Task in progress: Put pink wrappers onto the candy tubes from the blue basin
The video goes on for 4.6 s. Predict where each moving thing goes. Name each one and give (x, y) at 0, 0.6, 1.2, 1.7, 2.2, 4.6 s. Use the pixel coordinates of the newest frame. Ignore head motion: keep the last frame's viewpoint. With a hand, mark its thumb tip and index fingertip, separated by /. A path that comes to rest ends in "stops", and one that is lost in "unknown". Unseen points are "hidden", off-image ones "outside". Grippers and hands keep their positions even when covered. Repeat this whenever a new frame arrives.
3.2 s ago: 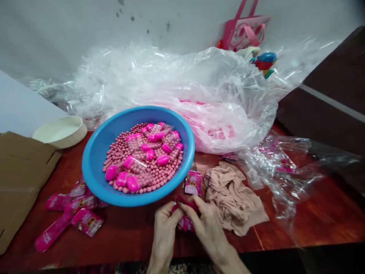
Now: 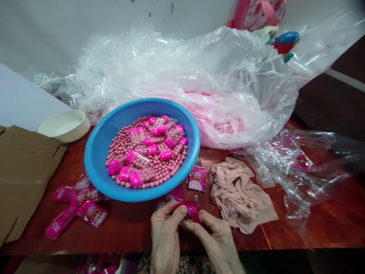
pink printed wrapper: (187, 212) (186, 213) (183, 243) (112, 231) (103, 221) (144, 190)
pink-capped candy tube: (171, 153) (171, 153) (171, 153) (171, 153) (154, 145) (166, 224)
beige cloth: (240, 195) (240, 195) (231, 191) (226, 205) stops
left hand: (187, 204)/(184, 203) (184, 208)/(183, 210) (180, 239)/(172, 241) (94, 224)/(105, 229) (84, 211)/(101, 211) (141, 201)/(134, 201)
right hand: (185, 220)/(191, 234) (193, 217)/(190, 219) (239, 191)/(238, 191) (169, 150)/(167, 147) (150, 142)/(147, 133) (175, 221)/(164, 204)

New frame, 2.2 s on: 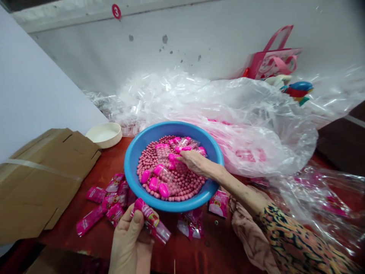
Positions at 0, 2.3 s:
pink printed wrapper: (152, 220) (183, 200)
pink-capped candy tube: (180, 162) (199, 237)
left hand: (143, 206)/(146, 211) (182, 209)/(173, 208)
right hand: (179, 159)/(176, 151) (212, 234)/(199, 216)

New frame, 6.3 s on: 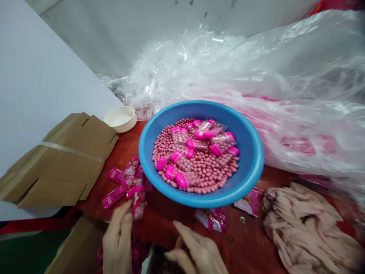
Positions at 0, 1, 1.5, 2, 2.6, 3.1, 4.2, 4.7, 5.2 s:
pink printed wrapper: (212, 219) (212, 219) (212, 219) (212, 219) (212, 219) (208, 219) (219, 235) (209, 235) (172, 204)
bunch of pink wrapped candy tubes: (125, 184) (98, 251) hidden hidden hidden hidden hidden hidden hidden
beige cloth: (308, 232) (308, 232) (308, 232) (315, 230) (332, 229) (350, 242) stops
left hand: (131, 211)/(132, 202) (84, 264)/(90, 258) unknown
right hand: (167, 253)/(167, 223) outside/(79, 264) unknown

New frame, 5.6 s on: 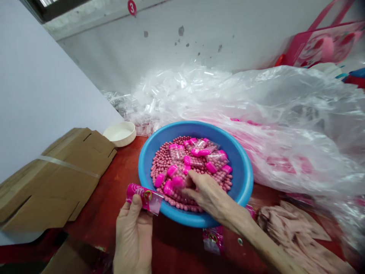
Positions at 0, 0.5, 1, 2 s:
pink printed wrapper: (144, 199) (146, 192) (154, 190) (169, 190)
pink-capped candy tube: (184, 184) (187, 188) (185, 205) (197, 215)
left hand: (139, 190)/(140, 189) (139, 183)/(142, 181) (147, 182)/(148, 180) (166, 181)/(162, 179)
right hand: (186, 190)/(186, 185) (192, 194)/(188, 191) (193, 216)/(186, 200) (213, 212)/(194, 206)

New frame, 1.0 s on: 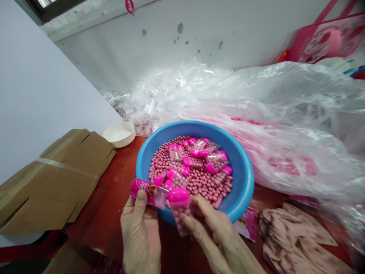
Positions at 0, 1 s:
pink printed wrapper: (149, 193) (165, 194)
pink-capped candy tube: (181, 209) (193, 221)
left hand: (143, 185)/(144, 183) (161, 185)/(158, 182)
right hand: (189, 221)/(182, 204) (210, 218)/(191, 211)

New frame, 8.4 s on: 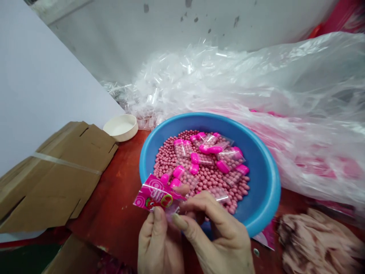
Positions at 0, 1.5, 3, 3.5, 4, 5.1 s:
pink printed wrapper: (158, 196) (172, 212) (153, 223) (151, 218) (149, 221) (157, 222)
pink-capped candy tube: (216, 198) (216, 198) (216, 198) (207, 198) (199, 197) (214, 219)
left hand: (166, 208)/(171, 206) (160, 208)/(159, 207) (150, 211)/(149, 210) (141, 206)/(141, 207) (139, 207)/(139, 209) (149, 206)/(143, 207)
right hand: (176, 214)/(179, 217) (196, 214)/(194, 196) (161, 246)/(165, 243) (226, 207)/(207, 192) (211, 201)/(201, 188) (227, 227)/(213, 201)

